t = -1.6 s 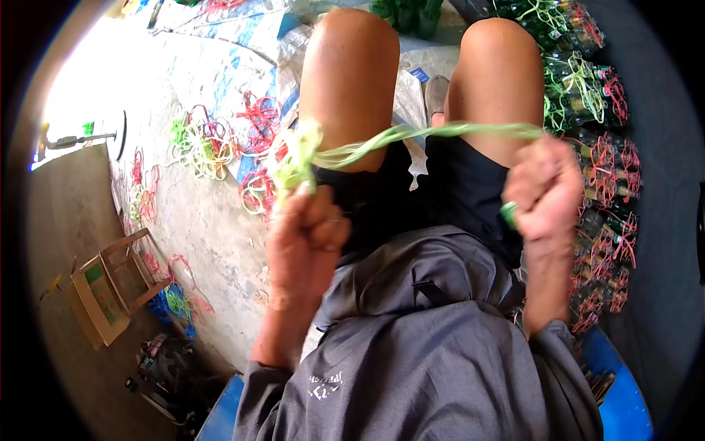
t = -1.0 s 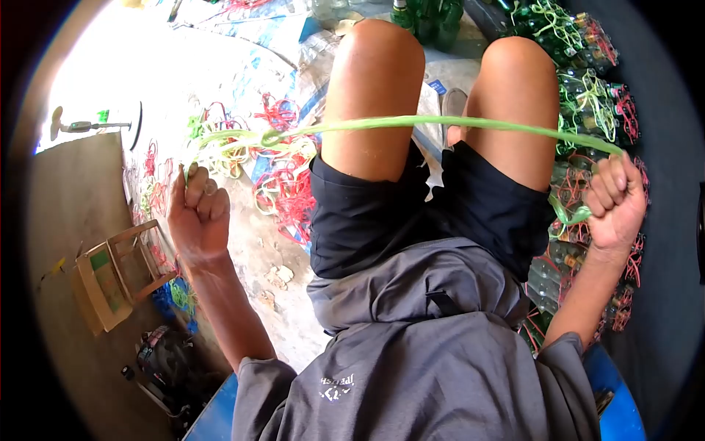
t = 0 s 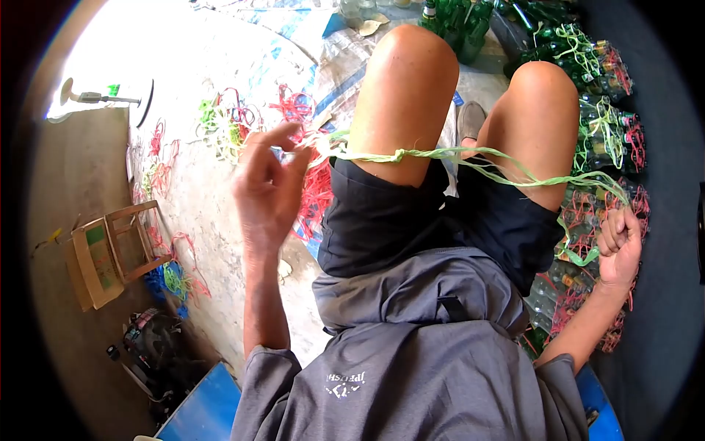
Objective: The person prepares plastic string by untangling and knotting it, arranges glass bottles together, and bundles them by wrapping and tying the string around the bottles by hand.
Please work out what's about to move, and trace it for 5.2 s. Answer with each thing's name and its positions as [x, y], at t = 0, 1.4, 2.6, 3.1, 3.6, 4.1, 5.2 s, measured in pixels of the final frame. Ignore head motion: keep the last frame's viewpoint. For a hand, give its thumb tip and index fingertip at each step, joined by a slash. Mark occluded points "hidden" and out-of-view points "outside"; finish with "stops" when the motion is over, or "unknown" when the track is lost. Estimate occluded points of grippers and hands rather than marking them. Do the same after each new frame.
light green plastic string: [424, 153] [436, 188] [435, 206] [434, 207] [437, 213] [443, 204] [439, 204]
left hand: [308, 154]/[296, 127] [418, 184]/[418, 174] [422, 200]/[419, 199] [420, 203]/[417, 203] [421, 206]/[423, 203] [429, 211]/[434, 194] [428, 210]/[429, 201]
right hand: [629, 204]/[623, 230] [449, 206]/[451, 197] [452, 205]/[446, 193] [452, 207]/[447, 199] [450, 212]/[451, 208] [457, 205]/[448, 201] [455, 207]/[451, 202]

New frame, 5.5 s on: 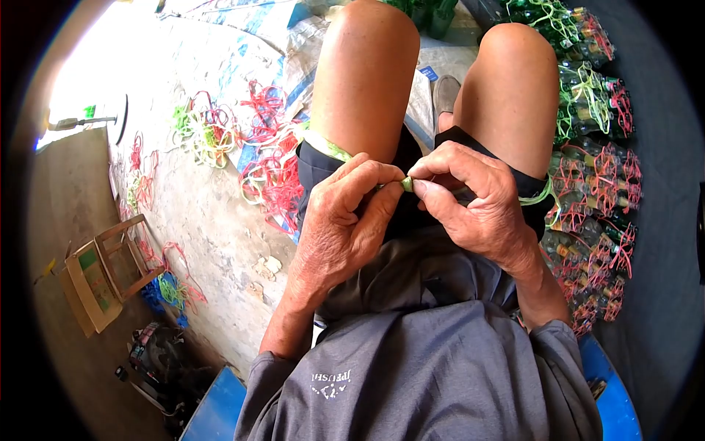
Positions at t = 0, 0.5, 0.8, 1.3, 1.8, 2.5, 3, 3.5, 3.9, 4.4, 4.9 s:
left hand: [395, 186]/[396, 180] [390, 180]/[385, 165] [403, 185]/[397, 175] [387, 176]/[383, 179] [382, 171]/[380, 175] [385, 174]/[381, 177] [381, 175]/[384, 170] [380, 174]/[378, 169] [375, 175]/[372, 172] [379, 175]/[376, 172] [378, 182]/[372, 176]
right hand: [423, 183]/[420, 177] [424, 178]/[430, 175] [422, 179]/[429, 173] [416, 183]/[423, 181] [406, 190]/[412, 177] [422, 179]/[421, 174] [418, 179]/[418, 172] [412, 177]/[415, 171] [414, 183]/[420, 173] [424, 191]/[427, 180] [411, 214]/[421, 205]

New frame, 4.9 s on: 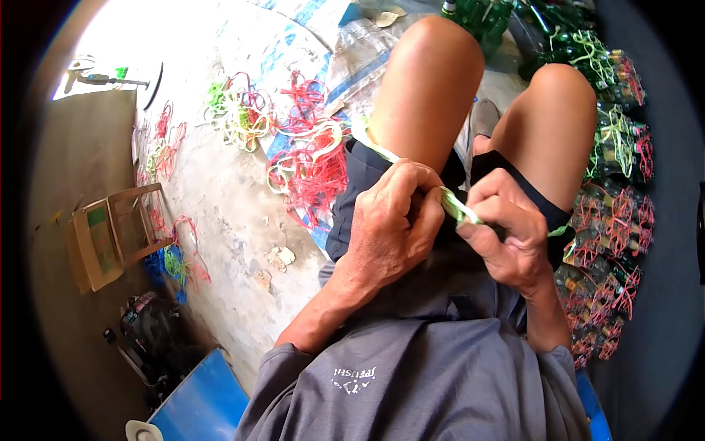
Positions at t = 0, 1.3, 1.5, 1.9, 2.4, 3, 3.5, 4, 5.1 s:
light green plastic string: [455, 206] [460, 210] [459, 214] [464, 214] [465, 229] [474, 225] [474, 226] [474, 236] [487, 205]
left hand: [435, 192]/[432, 185] [435, 195]/[432, 188] [436, 197]/[434, 189] [429, 191]/[427, 182] [426, 190]/[425, 183] [427, 191]/[425, 182] [428, 190]/[425, 182] [422, 187]/[420, 181] [413, 178]/[413, 176]
right hand: [463, 226]/[473, 219] [478, 228]/[481, 221] [477, 239]/[482, 233] [480, 262]/[480, 239] [503, 333]/[489, 296] [572, 330]/[537, 306] [582, 330]/[555, 312] [556, 366]/[555, 356] [571, 305]/[572, 250]

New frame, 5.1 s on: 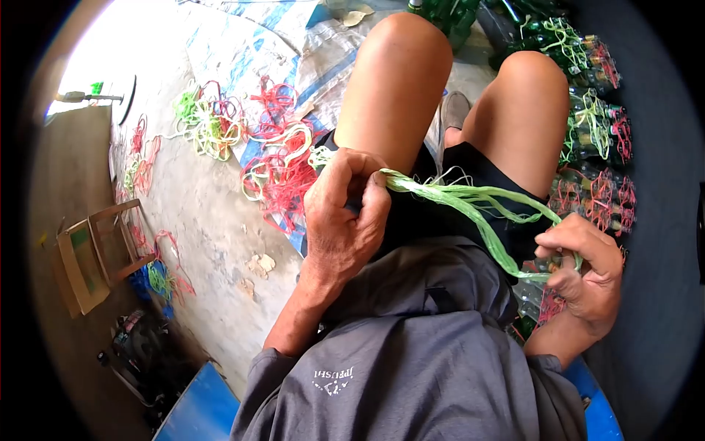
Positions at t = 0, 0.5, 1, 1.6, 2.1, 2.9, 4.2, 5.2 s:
light green plastic string: [452, 196] [437, 191] [434, 189] [458, 192] [458, 192] [479, 207] [490, 218] [628, 259]
left hand: [376, 176]/[375, 173] [390, 181]/[393, 176] [387, 176]/[384, 173] [386, 179]/[386, 174] [389, 176]/[391, 173] [378, 179]/[378, 173] [375, 174]/[376, 168] [502, 184]/[528, 146]
right hand: [548, 293]/[546, 236] [452, 238]/[469, 212] [475, 242]/[475, 225] [490, 242]/[506, 199] [485, 204]/[490, 200] [615, 234]/[608, 227] [573, 287]/[570, 292] [695, 261]/[683, 252]

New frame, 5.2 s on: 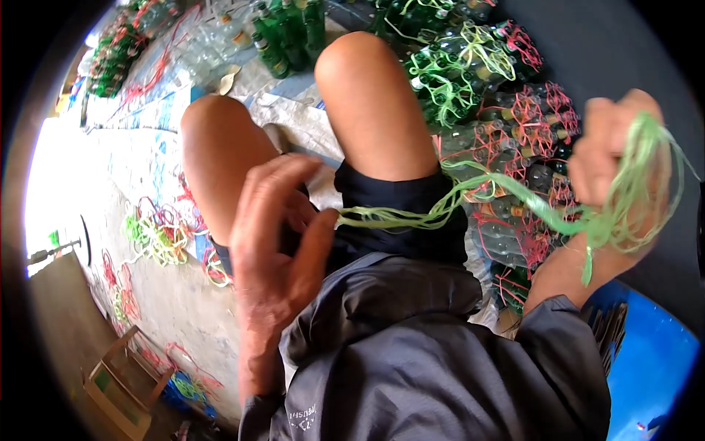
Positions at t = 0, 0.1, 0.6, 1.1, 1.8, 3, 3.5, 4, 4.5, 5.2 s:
light green plastic string: [529, 201] [568, 188] [457, 114] [456, 112] [480, 120] [433, 153] [433, 157] [469, 128] [442, 133] [421, 145]
left hand: [322, 212]/[318, 165] [341, 195]/[291, 111] [453, 136]/[462, 112] [388, 105]/[403, 143] [89, 121]/[88, 142] [60, 157]/[55, 179] [59, 166]/[57, 179] [435, 106]/[435, 94] [459, 162]/[456, 184] [431, 170]/[425, 197]
right hand: [646, 144]/[619, 141] [598, 147]/[554, 146] [478, 120]/[470, 121] [473, 128]/[472, 131] [571, 154]/[561, 172] [540, 175]/[535, 181] [538, 177]/[534, 180] [513, 173]/[506, 177] [485, 158]/[481, 167] [467, 175]/[471, 188]

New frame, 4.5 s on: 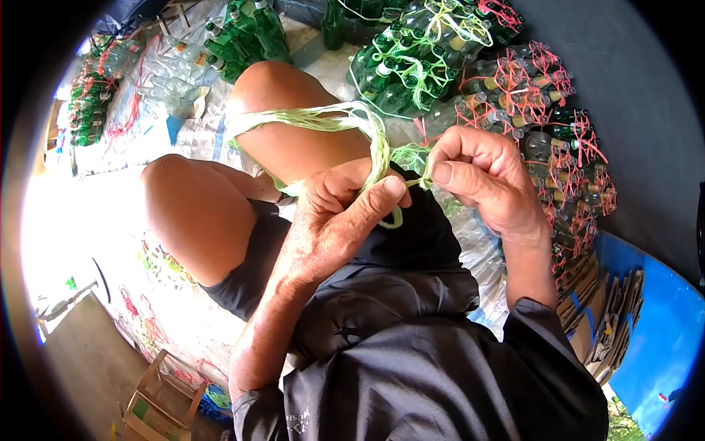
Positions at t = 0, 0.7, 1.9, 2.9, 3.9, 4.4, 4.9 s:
light green plastic string: [378, 149] [359, 165] [339, 187] [312, 213] [314, 206] [313, 181] [311, 181]
left hand: [400, 183]/[405, 205] [370, 197]/[372, 224] [338, 207]/[344, 234] [319, 221]/[326, 249] [286, 211]/[284, 248] [247, 202]/[263, 215] [239, 201]/[249, 217]
right hand: [436, 168]/[435, 178] [421, 189]/[431, 201] [449, 122]/[458, 154] [430, 126]/[443, 160] [455, 112]/[449, 136] [459, 114]/[461, 139] [450, 125]/[459, 147]

